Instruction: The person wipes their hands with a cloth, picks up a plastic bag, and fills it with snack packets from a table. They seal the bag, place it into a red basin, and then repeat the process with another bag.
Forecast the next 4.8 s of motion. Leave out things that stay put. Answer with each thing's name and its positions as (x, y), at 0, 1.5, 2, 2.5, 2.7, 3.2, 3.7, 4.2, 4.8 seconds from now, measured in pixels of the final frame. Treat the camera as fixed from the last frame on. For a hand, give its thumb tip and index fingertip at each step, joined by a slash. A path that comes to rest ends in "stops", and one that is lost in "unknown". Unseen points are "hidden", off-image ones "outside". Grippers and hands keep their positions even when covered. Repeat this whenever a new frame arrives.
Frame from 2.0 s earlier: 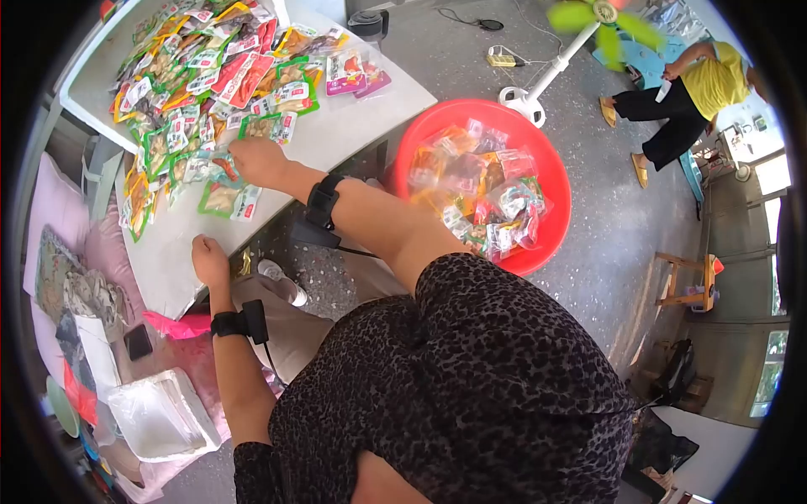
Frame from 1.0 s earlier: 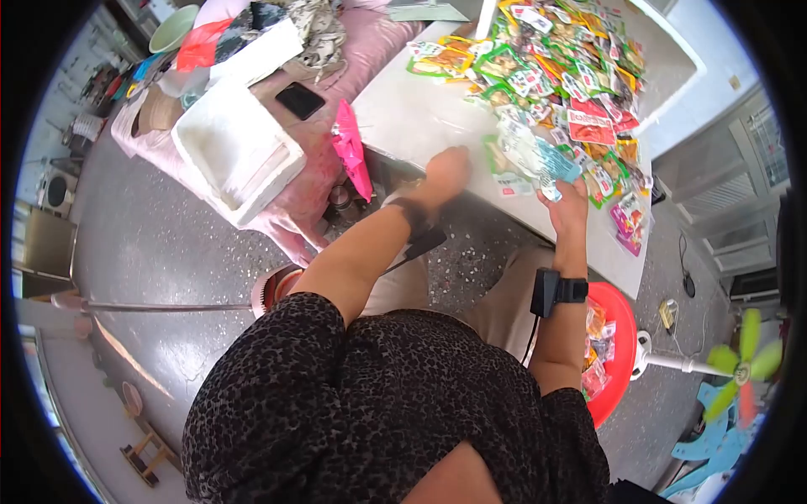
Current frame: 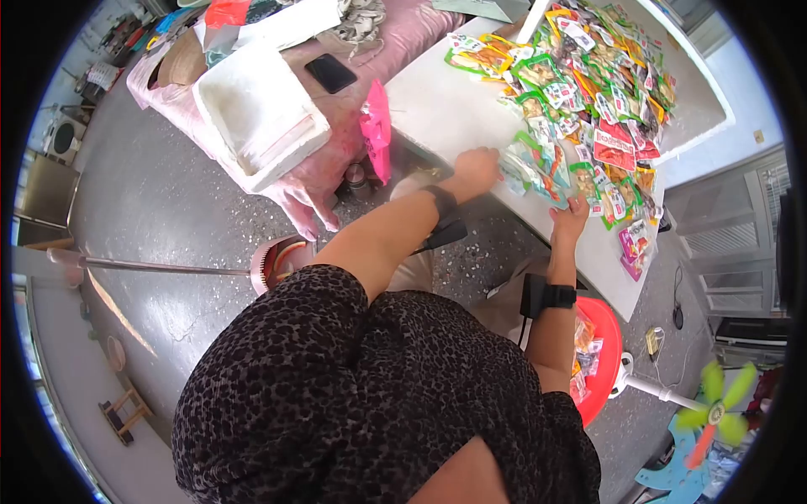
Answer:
blue and white snack packet: (537, 174) (542, 210) (487, 229) (483, 223) (493, 193) (500, 198) (502, 204) (499, 204) (495, 159)
clear plastic bag: (472, 132) (460, 124) (426, 151) (426, 151) hidden hidden hidden hidden hidden
left hand: (497, 168)/(492, 162) (500, 169)/(511, 155) (495, 208)/(484, 208) (502, 201)/(484, 207) (500, 170)/(492, 190) (505, 172)/(504, 195) (509, 184)/(499, 196) (510, 179)/(500, 192) (503, 135)/(493, 149)
right hand: (560, 200)/(573, 195) (580, 216)/(579, 195) (525, 218)/(518, 196) (527, 211)/(518, 191) (568, 203)/(572, 189) unknown

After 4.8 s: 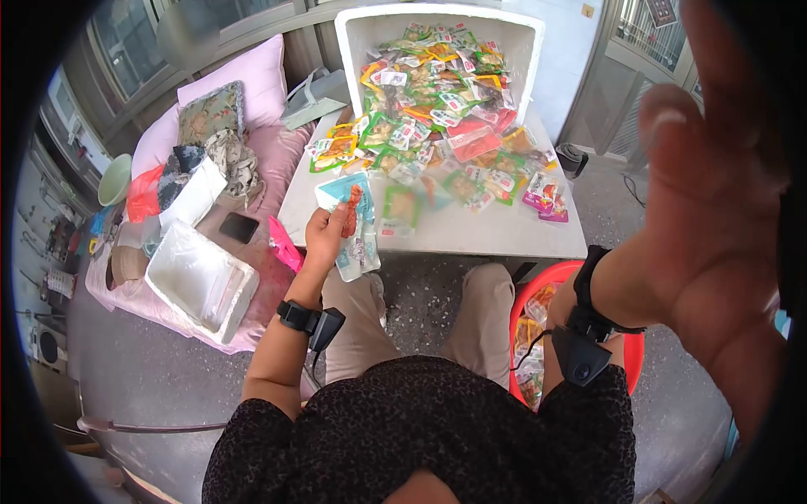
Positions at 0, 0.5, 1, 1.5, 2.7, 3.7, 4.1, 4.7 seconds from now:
blue and white snack packet: (351, 224) (343, 225) (345, 227) (380, 217) (404, 234) (366, 226) (353, 210) (345, 213)
clear plastic bag: hidden hidden hidden hidden (335, 232) (360, 228) (349, 213) (342, 216)
left hand: (343, 205)/(347, 219) (332, 205)/(347, 221) (324, 209)/(339, 212) (348, 223)/(345, 228) (378, 240)/(380, 231) (381, 238)/(382, 231) (378, 221)/(378, 218) (380, 229)/(381, 228)

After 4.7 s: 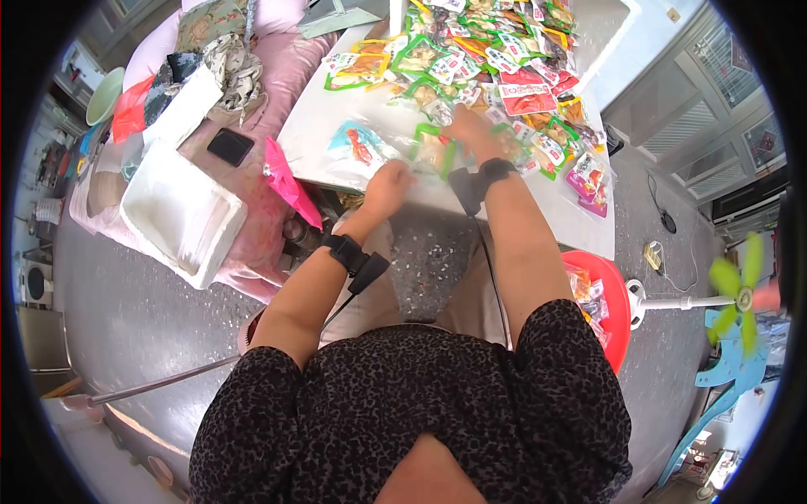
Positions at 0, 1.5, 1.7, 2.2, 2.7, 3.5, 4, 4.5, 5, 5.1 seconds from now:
blue and white snack packet: (464, 136) (464, 161) (455, 163) (375, 166) (356, 165) stops
green-edged snack packet: (434, 151) (434, 151) (434, 151) (434, 151) (434, 151) (467, 136) (473, 142) (480, 148) (486, 154) (486, 154)
green-edged snack packet: (430, 100) (430, 100) (430, 100) (430, 100) (430, 100) (430, 100) (426, 95) (439, 126) (445, 132) (445, 132)
left hand: (405, 176)/(405, 174) (408, 160)/(404, 155) (420, 166)/(416, 164) (416, 173)/(412, 170) (409, 164)/(409, 159) (410, 173)/(411, 166) (414, 176)/(413, 172) (414, 178)/(415, 172) (414, 173)/(416, 166) (414, 174)/(416, 166)
right hand: (446, 130)/(460, 115) (480, 176)/(484, 159) (465, 178)/(471, 160) (420, 185)/(412, 176) (414, 187)/(404, 176) (465, 143)/(466, 136) (418, 109)/(426, 88) (440, 134)/(440, 116) (462, 103)/(463, 99) (463, 101)/(462, 99)

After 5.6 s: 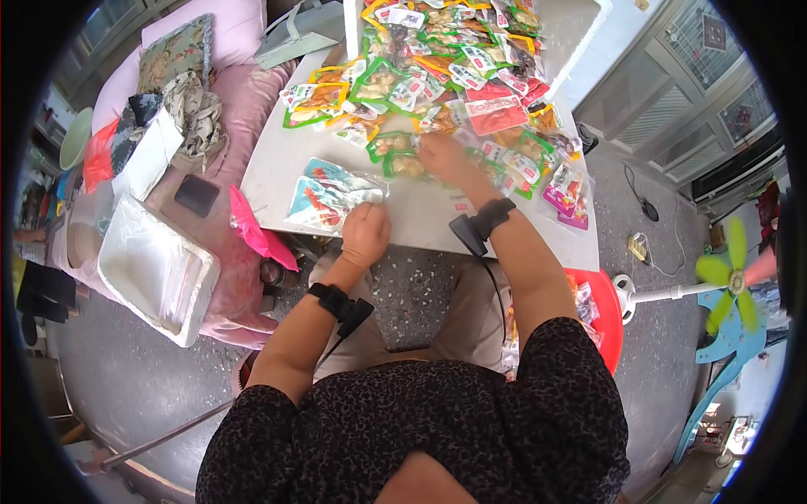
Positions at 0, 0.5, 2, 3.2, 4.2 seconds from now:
blue and white snack packet: (338, 179) (335, 178) (307, 170) stops
blue and white snack packet: (322, 205) (322, 206) (296, 197) stops
clear plastic bag: (337, 194) (336, 194) (305, 186) stops
clear plastic bag: hidden hidden hidden (164, 290) (332, 303)
red snack packet: (496, 112) (498, 110) (454, 159) stops
left hand: (383, 215)/(384, 208) (384, 218)/(383, 212) (334, 239)/(335, 227) (155, 264)/(156, 268) (370, 272)/(355, 278)
right hand: (423, 150)/(424, 146) (466, 124)/(478, 113) (465, 187)/(463, 178) (455, 248)/(454, 237) (354, 302)/(350, 286)

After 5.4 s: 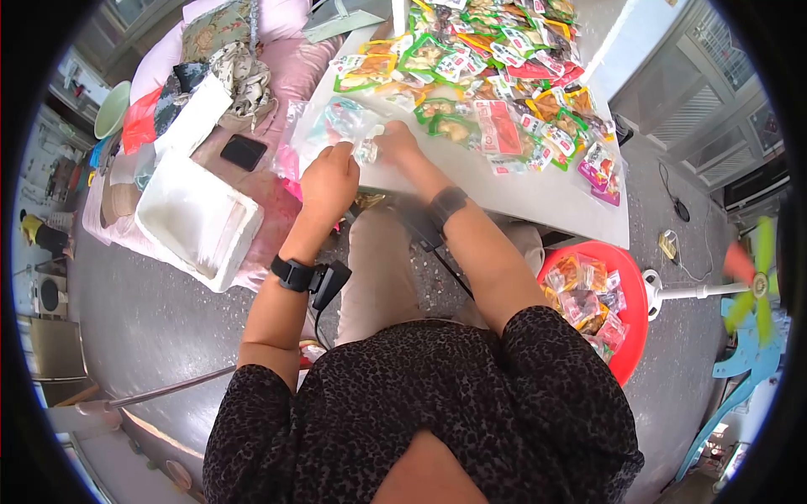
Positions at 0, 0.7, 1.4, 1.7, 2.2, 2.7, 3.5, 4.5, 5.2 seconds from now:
clear plastic bag: (322, 136) (407, 151) (408, 166) (402, 176) (402, 174) (412, 170) (406, 162) (413, 166) (433, 169)
red snack packet: (499, 127) (495, 125) (485, 151) (487, 157) (473, 171) (474, 174) (502, 178) (500, 182) (476, 185)
left hand: (349, 159)/(347, 149) (429, 164)/(425, 163) (444, 166)/(442, 167) (446, 167)/(446, 170) (440, 166)/(440, 169) (435, 159)/(434, 162) (438, 181)/(438, 169) (454, 180)/(441, 176) (463, 185)/(458, 178)
right hand: (375, 138)/(387, 129) (501, 131)/(519, 124) (489, 165)/(501, 151) (487, 170)/(494, 162) (509, 179)/(514, 176) (511, 168)/(503, 167) (527, 173)/(528, 174) (523, 177)/(527, 171) (486, 181)/(487, 178)

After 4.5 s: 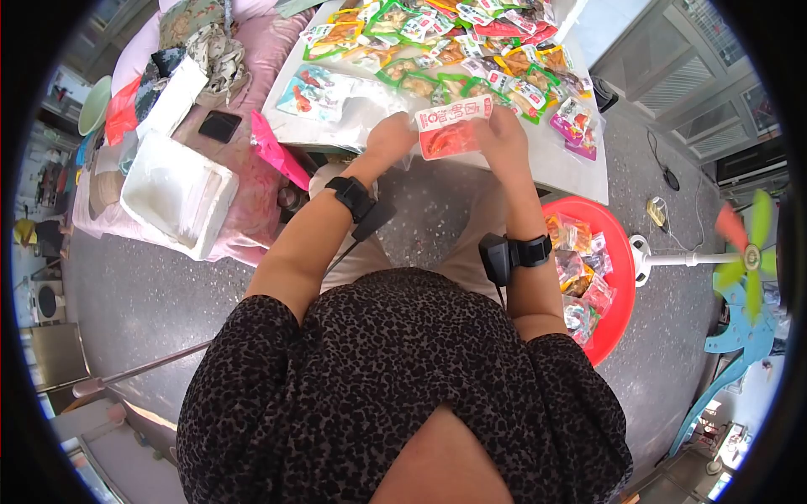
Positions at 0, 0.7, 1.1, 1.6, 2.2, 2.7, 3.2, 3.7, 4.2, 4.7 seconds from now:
clear plastic bag: (375, 121) (393, 122) (400, 116) (399, 103) (387, 108) (378, 114) (384, 107) stops
red snack packet: (454, 127) (437, 136) (421, 122) (397, 102) (380, 109) (368, 114) (375, 106) stops
red snack packet: (503, 28) (503, 28) (503, 28) (503, 28) (503, 28) (503, 28) (503, 28) (506, 27) (491, 65) (471, 87)
left hand: (415, 133)/(403, 130) (422, 136)/(418, 130) (427, 134)/(424, 131) (422, 127)/(416, 129) (412, 133)/(411, 131) (405, 121)/(404, 123) stops
right hand: (477, 120)/(482, 116) (446, 131)/(448, 128) (442, 125)/(438, 125) (425, 126)/(421, 124) (416, 127)/(411, 122) (409, 128)/(417, 117) (471, 60)/(474, 60) (483, 37)/(487, 36) (491, 74)/(491, 69) (495, 71)/(500, 84)

